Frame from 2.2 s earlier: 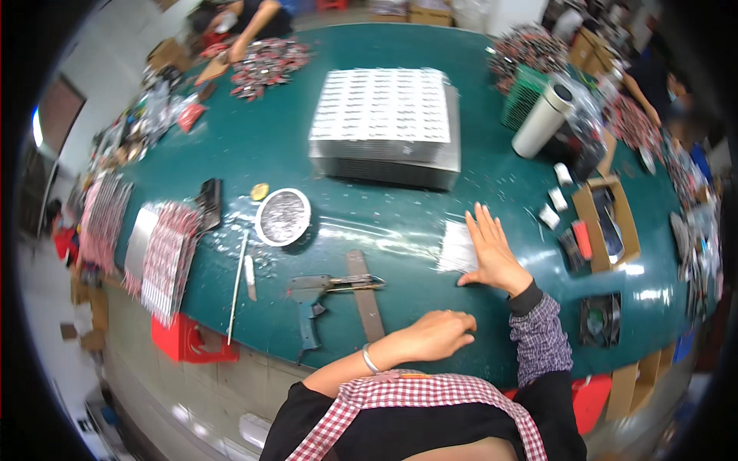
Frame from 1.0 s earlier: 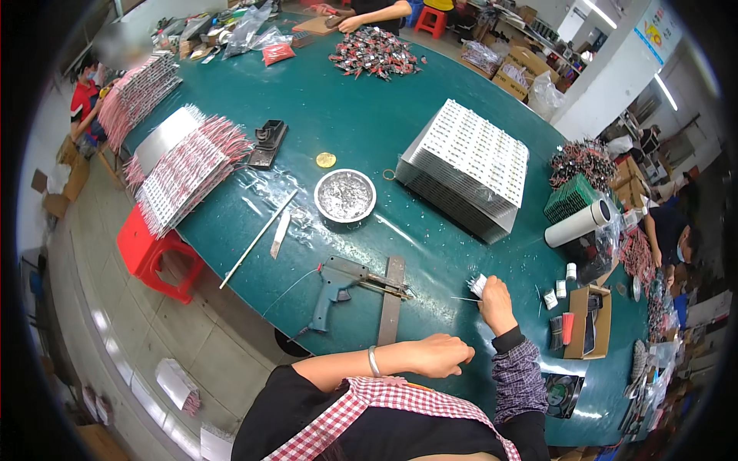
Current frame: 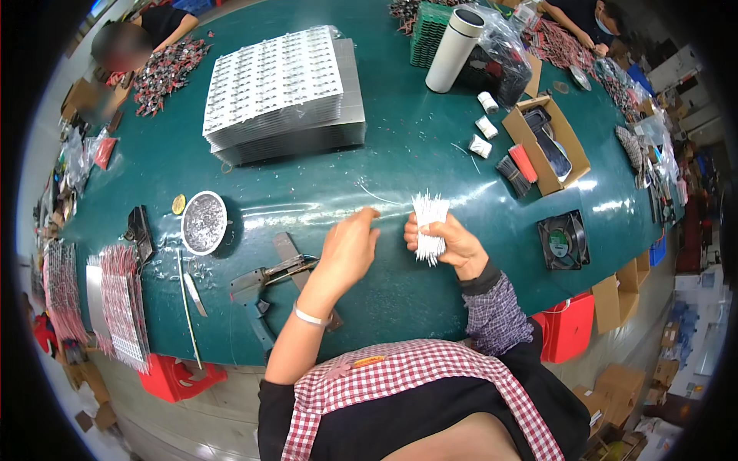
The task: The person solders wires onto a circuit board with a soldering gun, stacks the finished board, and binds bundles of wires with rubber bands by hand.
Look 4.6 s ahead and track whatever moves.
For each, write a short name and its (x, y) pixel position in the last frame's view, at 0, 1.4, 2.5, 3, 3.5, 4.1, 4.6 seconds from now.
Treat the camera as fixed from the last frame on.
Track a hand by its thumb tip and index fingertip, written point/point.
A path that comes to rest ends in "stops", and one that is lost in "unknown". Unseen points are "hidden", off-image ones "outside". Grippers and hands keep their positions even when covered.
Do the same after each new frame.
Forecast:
bundle of white wires: (430, 227) (402, 309) (429, 249) (415, 324) (390, 299) (370, 307) (385, 265)
left hand: (377, 232)/(375, 219) (409, 272)/(416, 240) (419, 245)/(419, 219) (405, 295)/(423, 273) (377, 300)/(374, 289) (263, 234)/(275, 236) (199, 265)/(194, 265)
right hand: (424, 230)/(413, 217) (386, 319)/(376, 305) (416, 240)/(408, 229) (389, 322)/(380, 307) (372, 317)/(367, 309) (364, 315)/(367, 314) (378, 252)/(375, 264)

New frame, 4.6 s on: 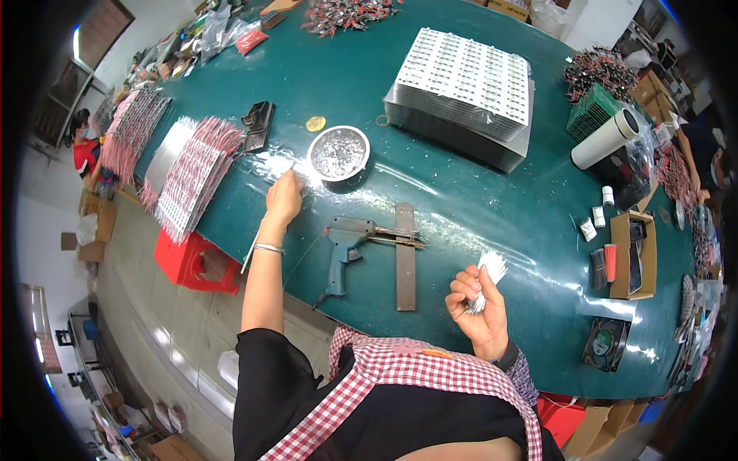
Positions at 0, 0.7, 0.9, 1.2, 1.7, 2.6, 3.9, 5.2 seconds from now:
bundle of white wires: (485, 280) (510, 267) (516, 271) (517, 276) (509, 299) (561, 297) (569, 305) (665, 320)
thin rubber band: (292, 169) (499, 290) (511, 286) (526, 285) (532, 287) (598, 328) (596, 317) (666, 319)
left hand: (299, 185)/(294, 182) (479, 301)/(465, 285) (479, 298)/(462, 284) (475, 279)/(470, 274) (472, 247)/(464, 253) (476, 280)/(460, 288) (504, 230)/(513, 222) outside
right hand: (484, 267)/(478, 274) (500, 251)/(494, 256) (502, 256)/(496, 262) (493, 272)/(476, 257) (469, 302)/(465, 295) (530, 283)/(524, 275) (543, 281)/(531, 279) outside

